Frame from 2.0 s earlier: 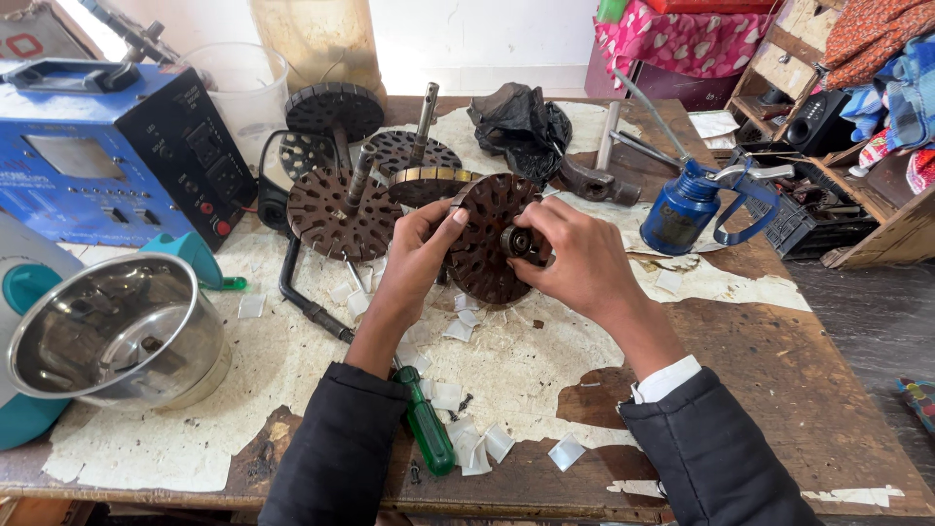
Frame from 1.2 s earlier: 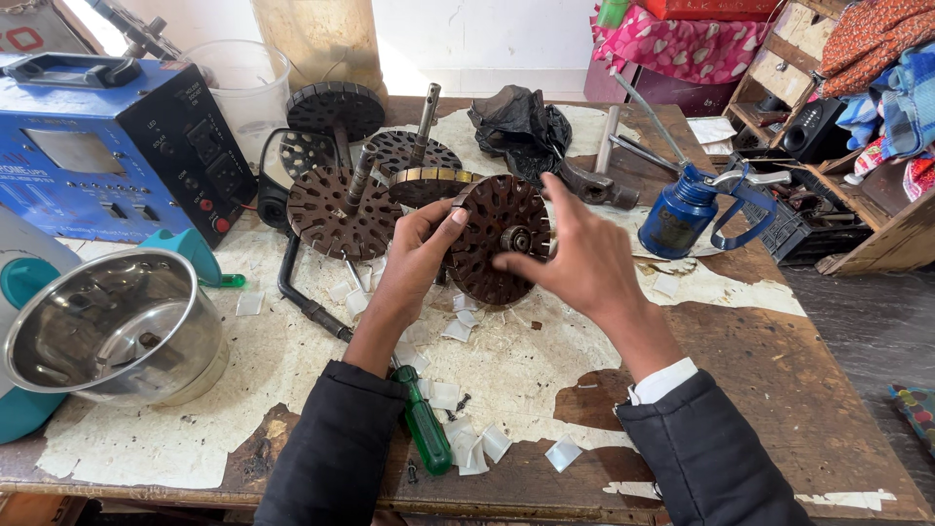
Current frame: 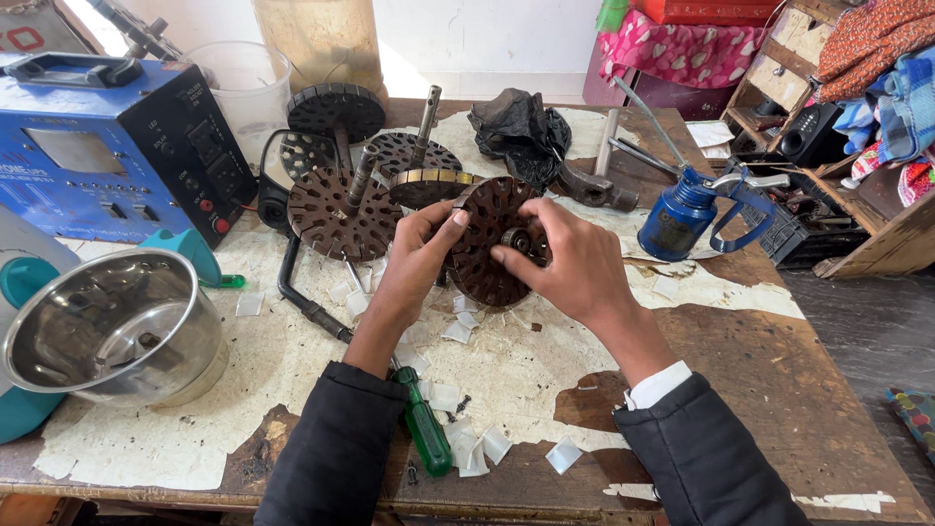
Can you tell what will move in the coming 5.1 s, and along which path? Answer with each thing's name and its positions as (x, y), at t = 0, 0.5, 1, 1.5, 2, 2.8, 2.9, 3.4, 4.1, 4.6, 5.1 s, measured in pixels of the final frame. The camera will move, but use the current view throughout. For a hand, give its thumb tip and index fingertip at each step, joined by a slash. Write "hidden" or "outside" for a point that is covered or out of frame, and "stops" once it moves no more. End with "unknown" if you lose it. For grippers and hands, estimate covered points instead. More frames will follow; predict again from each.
rusty slotted stator disc with shaft and bearing: (500, 240) (500, 241) (498, 239) (498, 239) (500, 238) (498, 240) (497, 239) (496, 237) (508, 238) (515, 243) (566, 241)
left hand: (466, 214)/(480, 212) (467, 213)/(481, 211) (466, 212)/(482, 210) (467, 212)/(481, 211) (467, 211)/(483, 209) (467, 210)/(480, 204) (466, 209)/(480, 204) (451, 195)/(471, 212) (481, 230)/(486, 202) (488, 233)/(495, 203) (490, 241)/(486, 210)
right hand: (500, 258)/(522, 217) (509, 263)/(514, 224) (509, 265)/(511, 220) (503, 262)/(511, 220) (503, 261)/(513, 215) (500, 271)/(517, 220) (505, 262)/(529, 215) (504, 254)/(527, 220) (507, 250)/(544, 239) (535, 210)/(534, 189) (591, 207)/(606, 200)

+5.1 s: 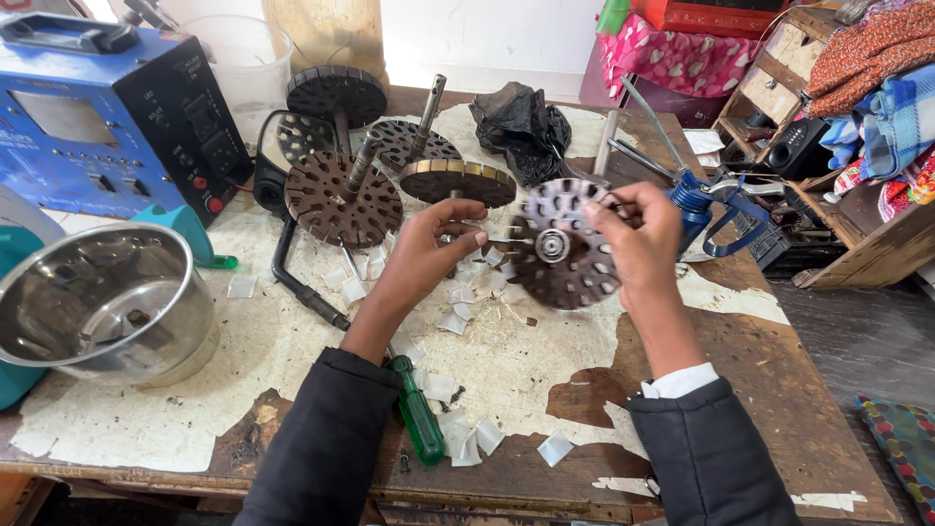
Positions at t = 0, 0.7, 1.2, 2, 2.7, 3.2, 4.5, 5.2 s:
black plastic bag: (519, 129) (519, 129) (519, 129) (524, 113) (558, 122) (484, 145) (467, 299) (445, 344)
gold-rimmed stator disc with shaft: (457, 181) (481, 185) stops
left hand: (486, 240)/(484, 208) (486, 227)/(484, 206) (466, 207)/(469, 211) (397, 174)/(434, 181) (424, 171)/(451, 168) (422, 173)/(391, 120) (408, 194)/(390, 177) (346, 285)/(339, 204)
right hand: (589, 211)/(604, 204) (518, 264)/(538, 256) (588, 127)/(584, 121) (549, 142)/(549, 131) (660, 27)/(639, 20) (591, 98)/(585, 83) (441, 204)/(418, 103) (526, 259)/(483, 227)

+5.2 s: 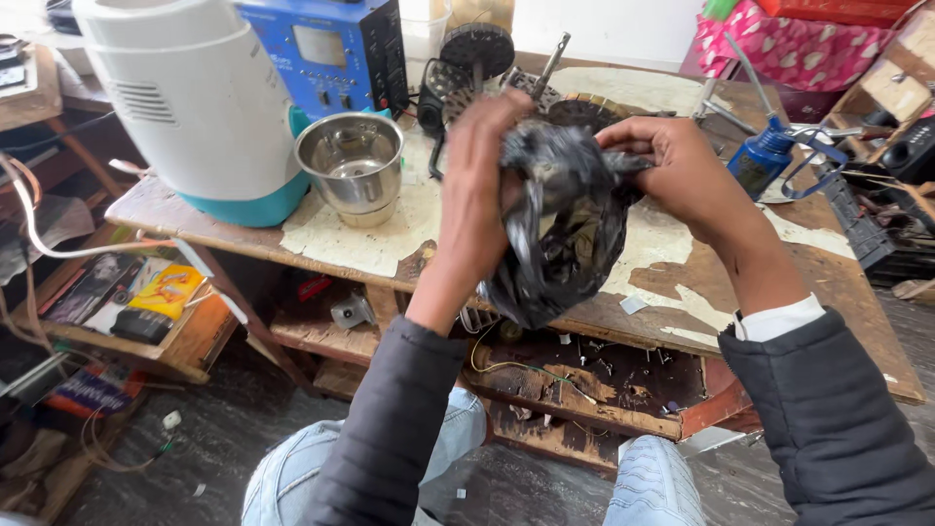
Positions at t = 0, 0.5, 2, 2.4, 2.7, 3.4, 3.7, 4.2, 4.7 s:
black plastic bag: (562, 219) (609, 256) (426, 322) (466, 337) (498, 350) (593, 385) (588, 380) (580, 372) (591, 376)
left hand: (493, 175)/(510, 104) (566, 213)/(543, 201) (380, 230)/(375, 191) (423, 306)/(422, 269) (472, 321)/(451, 290) (591, 335)/(562, 354) (580, 315)/(565, 331) (577, 308)/(585, 323) (592, 315)/(600, 325)
right hand: (624, 182)/(593, 154) (650, 162)/(632, 140) (419, 354)/(439, 330) (494, 383)/(495, 367) (525, 382)/(518, 362) (595, 381)/(602, 332) (595, 375)/(605, 320) (606, 389)/(610, 323) (613, 389)/(609, 326)

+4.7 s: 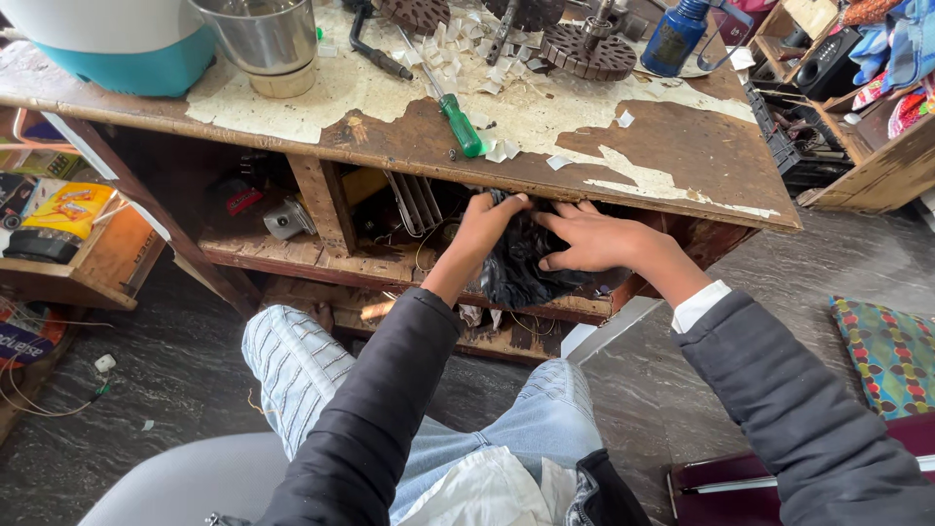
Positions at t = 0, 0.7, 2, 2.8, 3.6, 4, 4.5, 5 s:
black plastic bag: (523, 256) (539, 273) (507, 270) (446, 272) (523, 296) (524, 294) (523, 286) (538, 280)
small white plastic square: (558, 161) (558, 161) (561, 187) hidden (538, 215) (526, 253) hidden hidden
left hand: (523, 197)/(531, 208) (535, 207)/(544, 200) (508, 225)/(507, 217) (475, 195)/(482, 195) (498, 228)/(515, 239) (493, 216)/(509, 232) (485, 221)/(496, 235) (481, 227)/(490, 240)
right hand: (544, 269)/(541, 215) (562, 183)/(554, 162) (538, 205)/(547, 179) (574, 214)/(562, 184) (545, 200)/(540, 200) (528, 240)/(522, 239) (535, 273)/(519, 267) (551, 227)/(534, 224)

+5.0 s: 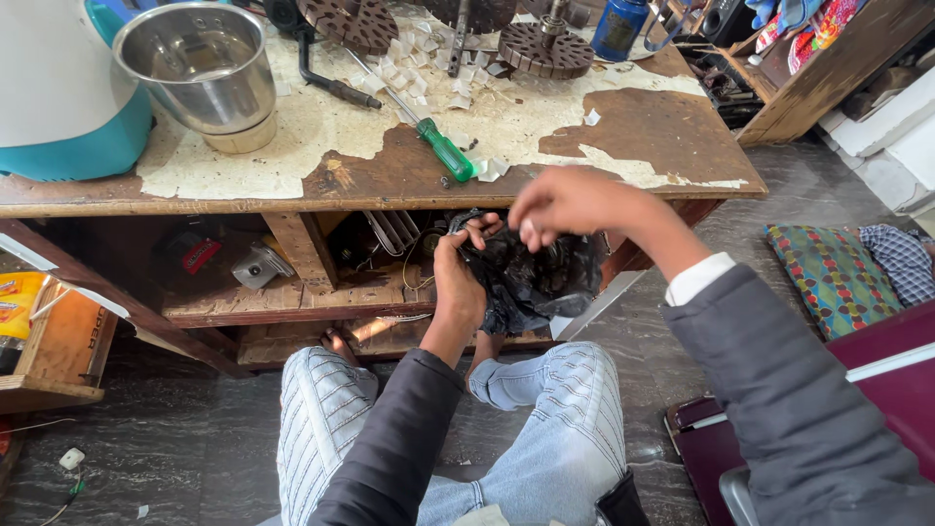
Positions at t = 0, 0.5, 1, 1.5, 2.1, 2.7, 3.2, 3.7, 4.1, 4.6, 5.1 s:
black plastic bag: (529, 275) (515, 280) (516, 275) (521, 273) (536, 289) (536, 286) (545, 276) (505, 99) (401, 51) (398, 59) (367, 45)
bunch of white plastic scraps: (491, 169) (488, 168) (492, 164) (528, 177) (537, 221) (560, 250) hidden hidden hidden hidden hidden
small white plastic square: (592, 117) (592, 117) (592, 117) (592, 117) (592, 117) (592, 117) (592, 117) (590, 135) (588, 149) (586, 164) (385, 49)
left hand: (462, 233)/(474, 245) (454, 245)/(463, 259) (462, 251)/(474, 262) (466, 243)/(482, 247) (478, 234)/(491, 242) (473, 237)/(484, 250) (493, 209)/(502, 225) outside/(492, 17) (488, 79)/(468, 77) (454, 68)/(445, 67) (416, 59)/(416, 39)
right hand: (533, 222)/(513, 221) (473, 189)/(481, 138) (500, 178)/(493, 164) (525, 187)/(517, 177) (542, 253)/(526, 236) (543, 263)/(539, 243) (566, 282)/(554, 260) (539, 157)/(520, 154) (469, 85)/(452, 67) (565, 179)/(600, 166) (410, 88)/(410, 82)

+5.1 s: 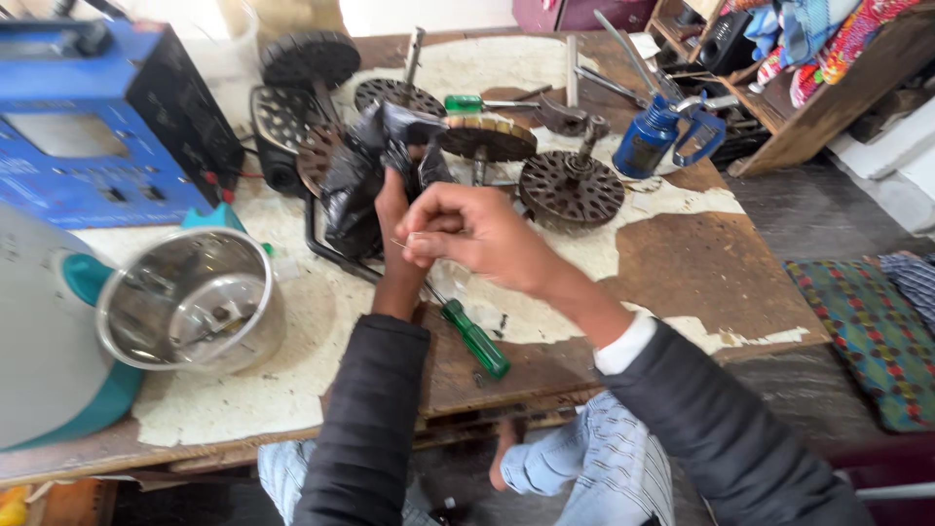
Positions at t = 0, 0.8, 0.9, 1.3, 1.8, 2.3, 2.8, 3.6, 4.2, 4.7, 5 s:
small translucent plastic scrap: hidden hidden hidden hidden hidden hidden (622, 189) (396, 182) hidden hidden hidden
left hand: (427, 182)/(426, 160) (417, 184)/(426, 178) (420, 190)/(426, 183) (416, 200)/(422, 184) (409, 208)/(419, 189) (449, 183)/(446, 178) (447, 180)/(442, 173) (396, 201)/(389, 172) (429, 211)/(428, 192) (391, 210)/(385, 171) (398, 189)/(399, 166)
right hand: (428, 238)/(426, 230) (446, 183)/(438, 170) (448, 196)/(434, 174) (416, 199)/(415, 187) (434, 193)/(403, 144) (672, 165)/(683, 143) (632, 203)/(637, 201) (405, 174)/(405, 172) (383, 174)/(379, 155) (407, 172)/(395, 170) (457, 195)/(467, 189)

